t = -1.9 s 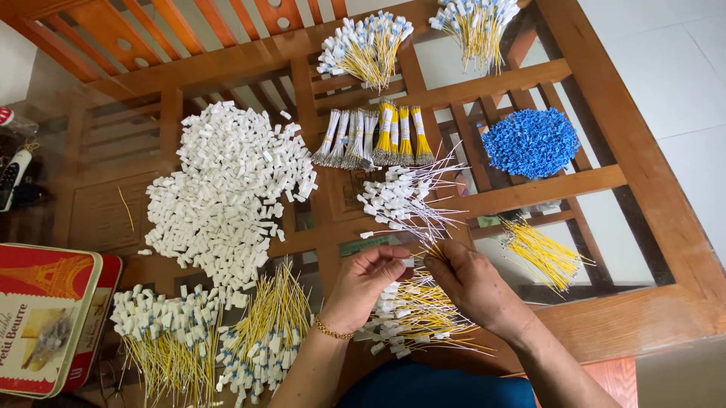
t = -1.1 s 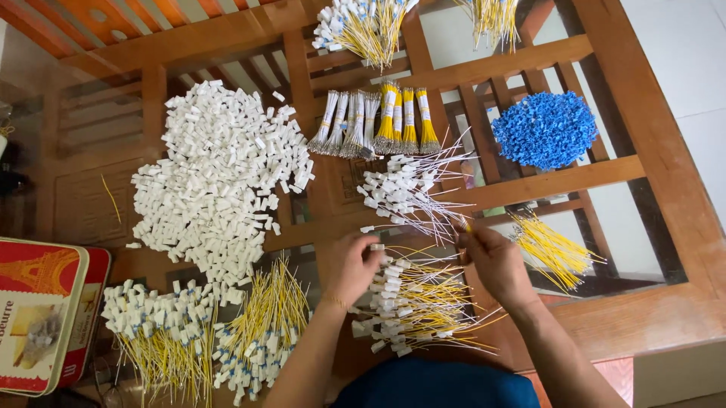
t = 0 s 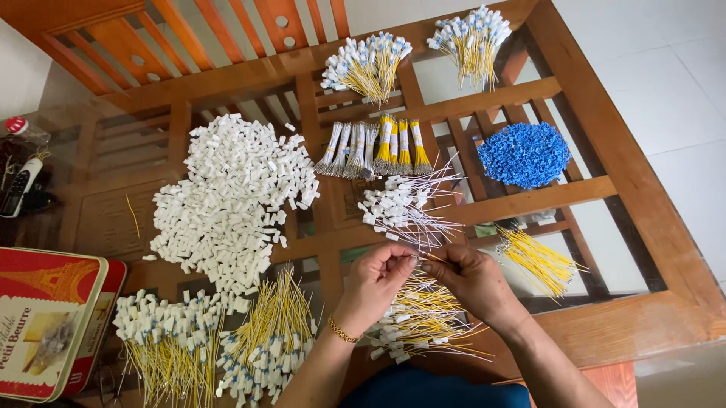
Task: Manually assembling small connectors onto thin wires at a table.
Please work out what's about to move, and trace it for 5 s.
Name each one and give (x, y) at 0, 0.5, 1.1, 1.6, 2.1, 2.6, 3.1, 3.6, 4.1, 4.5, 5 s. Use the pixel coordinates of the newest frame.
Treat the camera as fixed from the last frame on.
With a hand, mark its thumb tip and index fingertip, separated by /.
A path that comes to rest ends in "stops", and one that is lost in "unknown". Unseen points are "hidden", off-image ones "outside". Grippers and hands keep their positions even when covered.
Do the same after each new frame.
white wire with white connector: (417, 258) (414, 260) (413, 261) (412, 263) (412, 270) (413, 271) (380, 256) (380, 256) hidden hidden hidden
white wire with white connector: hidden hidden hidden hidden hidden hidden hidden (377, 202) (400, 222) (409, 246) (415, 256)
small bunch of yellow wires: (436, 257) (447, 253) (444, 254) (438, 251) (422, 261) (421, 258) (464, 224) (452, 228) (442, 224) (443, 242) (453, 255)
left hand: (414, 258)/(417, 256) (406, 257)/(413, 249) (406, 257)/(412, 249) (406, 260)/(410, 254) (408, 268)/(411, 262) (412, 265)/(415, 260) (377, 235)/(379, 229) (373, 209)/(373, 200) (384, 219)/(392, 215) (396, 243)/(405, 248) (400, 250)/(413, 250)
right hand: (426, 273)/(429, 269) (436, 266)/(435, 269) (432, 268)/(435, 269) (427, 265)/(431, 267) (419, 274)/(425, 278) (417, 270)/(419, 273) (456, 231)/(454, 230) (447, 236)/(446, 238) (420, 237)/(424, 237) (427, 259)/(434, 251) (435, 264)/(441, 254)

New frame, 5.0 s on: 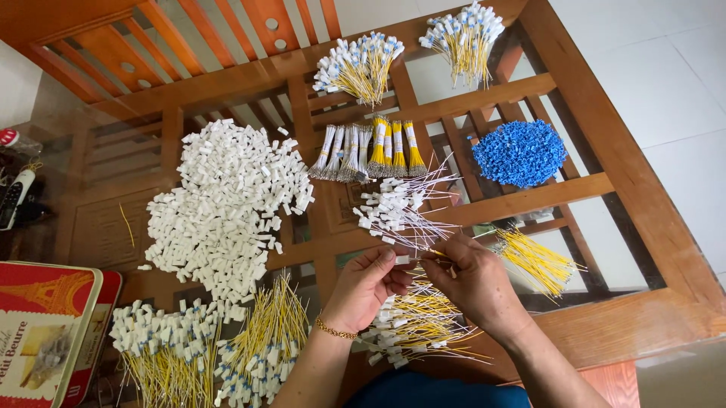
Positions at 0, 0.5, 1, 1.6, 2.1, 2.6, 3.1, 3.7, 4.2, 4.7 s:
white wire with white connector: hidden hidden hidden hidden (392, 246) (408, 242) (412, 258) (407, 264) stops
small bunch of yellow wires: (444, 258) (440, 262) (428, 257) (416, 265) (430, 247) (430, 247) (433, 255) (439, 260) (434, 259) (426, 259)
left hand: (390, 253)/(404, 252) (395, 258)/(405, 258) (394, 258)/(401, 259) (401, 268)/(401, 267) (388, 250)/(389, 244) (400, 244)/(405, 238) (408, 264)/(411, 260) (396, 257)/(405, 256) stops
right hand: (425, 268)/(431, 257) (420, 270)/(426, 261) (418, 273)/(421, 262) (413, 275)/(416, 273) (426, 257)/(427, 252) (418, 257)/(420, 253) (420, 265)/(421, 261) (426, 272)/(427, 263) (423, 274)/(426, 269) (418, 270)/(418, 267)

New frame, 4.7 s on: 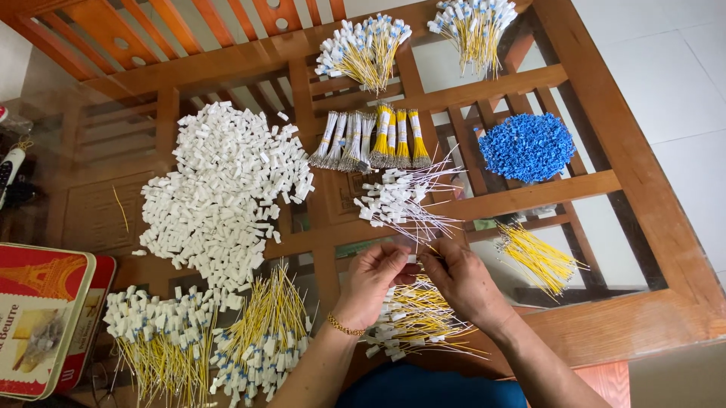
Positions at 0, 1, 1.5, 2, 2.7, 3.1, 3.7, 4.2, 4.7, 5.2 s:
white wire with white connector: hidden (382, 225) (401, 233) (401, 256) (406, 258) (407, 259) (407, 260) hidden hidden hidden
white wire with white connector: hidden hidden hidden hidden hidden hidden hidden hidden (368, 215) (393, 220)
small bunch of yellow wires: (432, 250) (449, 231) (433, 238) (420, 257) (423, 259) (417, 258) hidden hidden hidden hidden
small bunch of yellow wires: hidden hidden hidden hidden hidden hidden hidden (526, 245) (542, 218) (530, 205)
left hand: (405, 252)/(408, 251) (383, 233)/(380, 223) (383, 234)/(385, 229) (391, 253)/(395, 245) (396, 256)/(401, 247) (396, 255)/(401, 248) (408, 270)/(407, 264) (377, 253)/(377, 242) (368, 222)/(368, 211) (381, 217)/(381, 213)
right hand: (424, 262)/(423, 259) (445, 238)/(451, 236) (424, 244)/(423, 242) (421, 265)/(423, 262) (424, 270)/(426, 264) (422, 265)/(420, 258) (437, 262)/(436, 253) (525, 248)/(533, 247) (548, 223)/(550, 214) (532, 217)/(532, 219)

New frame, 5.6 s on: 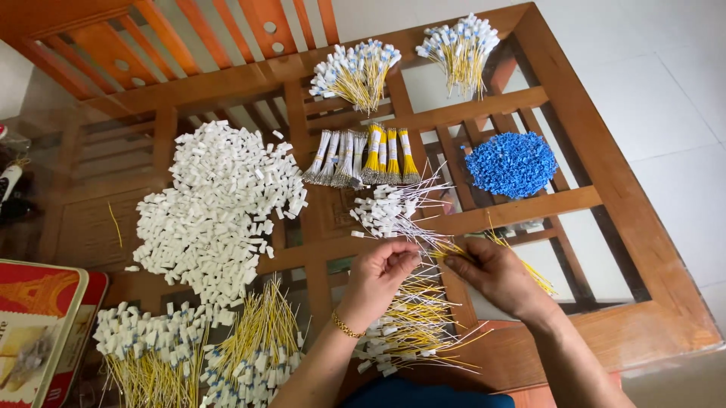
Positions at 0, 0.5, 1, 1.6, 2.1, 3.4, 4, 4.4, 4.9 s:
white wire with white connector: (422, 254) (415, 268) (406, 269) (409, 273) (397, 272) hidden hidden hidden hidden
white wire with white connector: hidden hidden hidden hidden hidden (363, 228) (406, 269) stops
small bunch of yellow wires: (451, 249) (440, 259) (437, 260) (428, 264) (414, 256) (434, 241) (428, 263) stops
left hand: (420, 258)/(420, 248) (409, 268)/(410, 264) (402, 268)/(400, 257) (405, 270)/(401, 262) (396, 277)/(393, 272) (359, 233)/(356, 220) (399, 276)/(406, 266) (399, 277)/(407, 266) (396, 277)/(400, 265)
right hand: (445, 268)/(448, 263) (423, 278)/(423, 269) (423, 280)/(426, 274) (417, 281)/(420, 277) (412, 270)/(409, 275) (424, 253)/(425, 261) (431, 278)/(435, 281) (431, 277)/(436, 283) (424, 278)/(428, 281)

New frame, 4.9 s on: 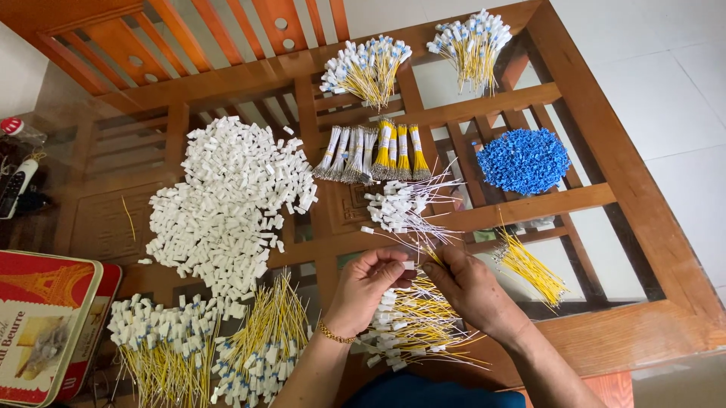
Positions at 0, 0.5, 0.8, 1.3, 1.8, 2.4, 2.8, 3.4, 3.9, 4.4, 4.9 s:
white wire with white connector: (410, 265) (411, 273) (390, 272) hidden hidden hidden hidden hidden hidden hidden hidden
white wire with white connector: (374, 231) (374, 231) (374, 231) (373, 233) (401, 256) (415, 268) (414, 272) (412, 269) stops
small bunch of yellow wires: (433, 256) (416, 263) (457, 237) (450, 241) (436, 252) (451, 259) (439, 259) (428, 259) stops
left hand: (402, 270)/(405, 259) (407, 278)/(410, 271) (387, 271)/(388, 268) (367, 240)/(365, 234) (398, 263)/(400, 251) (406, 268)/(411, 254) (407, 270)/(411, 258) (411, 273)/(415, 266) (403, 271)/(405, 263) (410, 267)/(412, 262) (409, 268)/(414, 262)
right hand: (429, 271)/(433, 275) (422, 277)/(425, 280) (453, 247)/(452, 256) (440, 247)/(441, 256) (421, 265)/(424, 270) (437, 275)/(437, 274) (429, 275)/(427, 276) (421, 272)/(428, 279) stops

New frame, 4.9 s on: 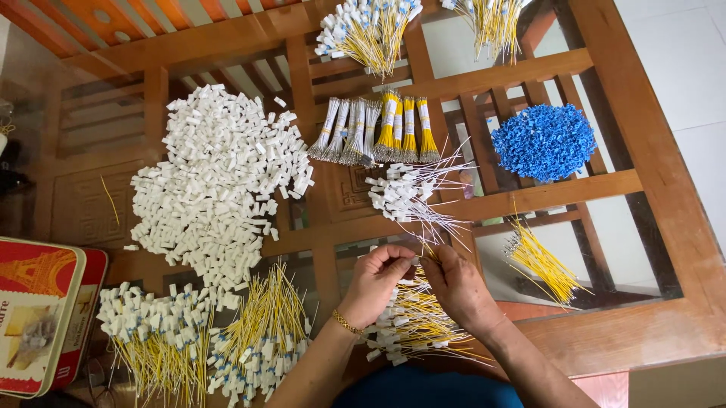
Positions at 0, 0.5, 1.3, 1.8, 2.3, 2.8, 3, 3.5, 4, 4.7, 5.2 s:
white wire with white connector: hidden hidden hidden hidden (397, 215) (401, 231) (404, 247) (407, 256) (410, 260) (414, 265) (412, 268)
small bunch of yellow wires: (429, 250) (428, 252) (422, 251) (499, 219) (467, 224) (451, 233) (442, 243) (454, 261) (451, 261) (434, 256) (427, 261)
left hand: (411, 261)/(416, 254) (413, 263)/(416, 259) (412, 263)/(415, 259) (385, 224)/(384, 214) (388, 220)/(390, 212) (380, 231)/(379, 226) (395, 250)/(397, 236) (398, 255)/(403, 243) (400, 258)/(405, 248) (410, 264)/(410, 256) (405, 274)/(405, 264)
right hand: (423, 264)/(429, 267) (422, 266)/(427, 268) (418, 268)/(425, 269) (491, 227)/(486, 224) (450, 232)/(449, 236) (432, 247)/(432, 247) (429, 256)/(434, 252) (434, 270)/(437, 265) (436, 269)/(438, 261) (427, 271)/(429, 265) (424, 275)/(424, 268)

